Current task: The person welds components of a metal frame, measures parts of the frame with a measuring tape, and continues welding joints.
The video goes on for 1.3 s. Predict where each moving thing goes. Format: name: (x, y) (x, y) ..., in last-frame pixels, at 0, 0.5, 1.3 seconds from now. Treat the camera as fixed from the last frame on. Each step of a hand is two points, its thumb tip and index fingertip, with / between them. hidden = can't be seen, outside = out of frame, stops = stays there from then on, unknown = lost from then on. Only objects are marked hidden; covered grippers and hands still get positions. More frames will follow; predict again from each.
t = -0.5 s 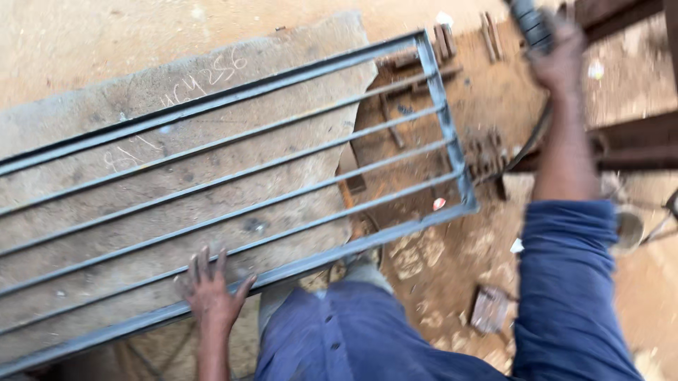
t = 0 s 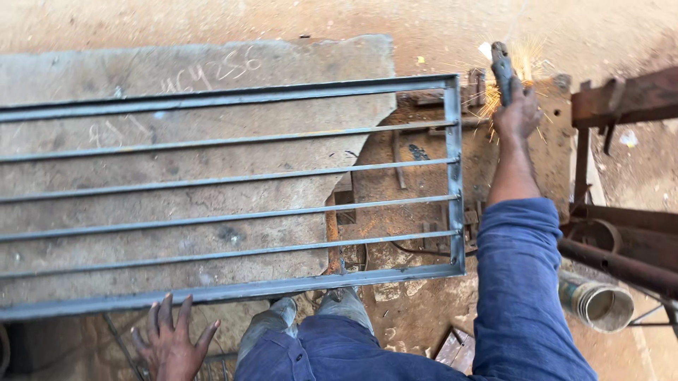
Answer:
welding electrode holder: (503, 74) (500, 71) (483, 57)
left hand: (217, 325)/(188, 297) (199, 334)/(172, 312) (203, 344)/(179, 334)
right hand: (502, 110)/(517, 76) (502, 96)/(516, 71) (472, 84)/(490, 64)

